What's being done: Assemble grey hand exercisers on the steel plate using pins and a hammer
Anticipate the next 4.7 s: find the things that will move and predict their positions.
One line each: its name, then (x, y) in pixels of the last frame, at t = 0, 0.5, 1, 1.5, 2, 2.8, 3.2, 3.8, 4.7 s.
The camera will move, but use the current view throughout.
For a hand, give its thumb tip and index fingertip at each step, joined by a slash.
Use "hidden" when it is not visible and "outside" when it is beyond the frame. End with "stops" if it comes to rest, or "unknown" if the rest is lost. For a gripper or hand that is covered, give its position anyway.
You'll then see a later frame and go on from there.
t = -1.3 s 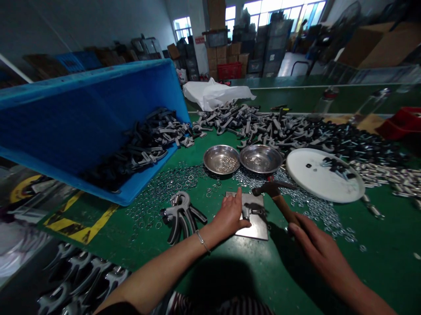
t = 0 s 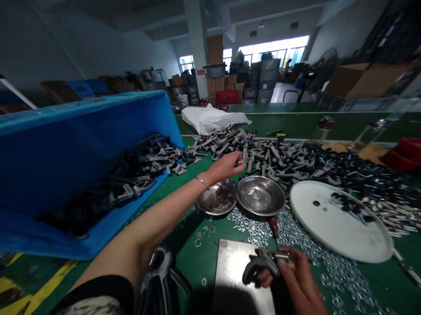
claw hammer with wooden handle: (309, 281) (309, 281) (309, 281) (309, 281) (309, 281) (309, 281) (309, 281) (309, 281) (308, 307)
grey exerciser handle with spring: (263, 265) outside outside outside outside (242, 306) (242, 306) (246, 307) outside
grey hooked exerciser handle: hidden outside outside outside outside (240, 274) (240, 274) (251, 278) (254, 285)
left hand: (244, 165)/(242, 162) outside outside outside outside (214, 245)/(217, 238) (214, 239)/(217, 239) (243, 279)/(242, 282) (256, 311)/(252, 284)
right hand: (283, 259)/(276, 253) outside outside outside outside (233, 228)/(234, 226) (268, 255)/(266, 254) (271, 284)/(271, 291) outside

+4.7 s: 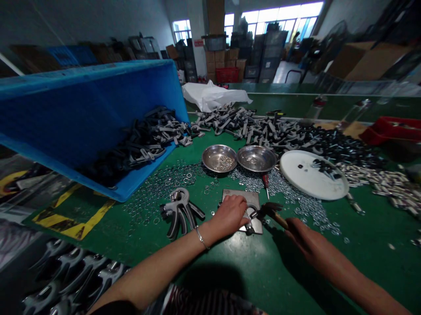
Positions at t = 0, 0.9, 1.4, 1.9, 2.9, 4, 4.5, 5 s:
claw hammer with wooden handle: (284, 224) (306, 223) stops
grey exerciser handle with spring: (247, 225) (237, 217) (236, 213) (236, 212) (233, 222) (232, 215) (234, 220) (236, 222)
red-handled screwdriver: (266, 184) (266, 180) (281, 184) (259, 192) (262, 189) stops
left hand: (250, 220)/(248, 208) (238, 215)/(235, 204) (240, 217)/(236, 204) (239, 217)/(236, 204) (237, 204)/(234, 193) (225, 176)/(225, 180) (237, 206)/(235, 208) (238, 213)/(240, 208)
right hand: (286, 235)/(283, 233) (266, 187)/(270, 188) (273, 191)/(274, 189) (246, 195)/(252, 195) (266, 188)/(267, 187) (243, 196)/(243, 199) (245, 213)/(238, 211) (254, 220)/(240, 210)

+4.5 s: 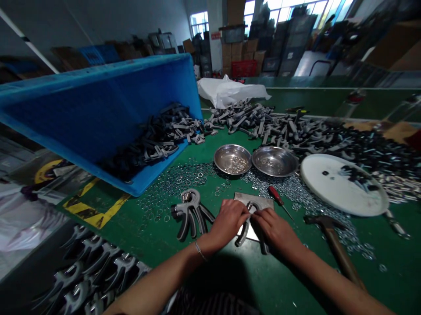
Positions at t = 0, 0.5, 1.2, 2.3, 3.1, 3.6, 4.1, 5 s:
claw hammer with wooden handle: (338, 249) (338, 249) (338, 249) (278, 231) (300, 246) stops
left hand: (250, 214)/(247, 216) (250, 222)/(253, 216) (245, 229)/(253, 216) (227, 203)/(229, 202) (226, 216)/(229, 211) (229, 199)/(233, 197) (246, 200)/(247, 199) (248, 199)/(246, 203)
right hand: (258, 222)/(251, 219) (268, 231)/(252, 218) (300, 240)/(284, 225) (286, 237)/(286, 248) (303, 257)/(295, 257) (298, 256)/(295, 262) (296, 255)/(296, 266) (298, 255)/(297, 269)

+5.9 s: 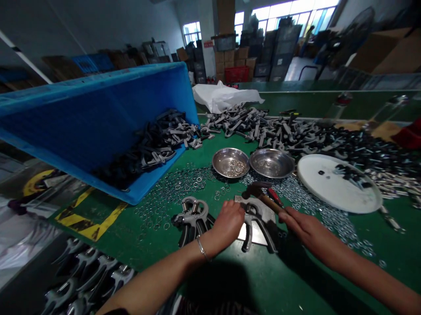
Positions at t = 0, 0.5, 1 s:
claw hammer with wooden handle: (278, 209) (292, 225) (315, 248)
grey exerciser handle with spring: (248, 228) (251, 228) (187, 232)
grey hooked exerciser handle: (263, 224) (265, 223) (200, 224)
left hand: (240, 216)/(241, 217) (244, 220)/(241, 220) (184, 227)/(182, 217)

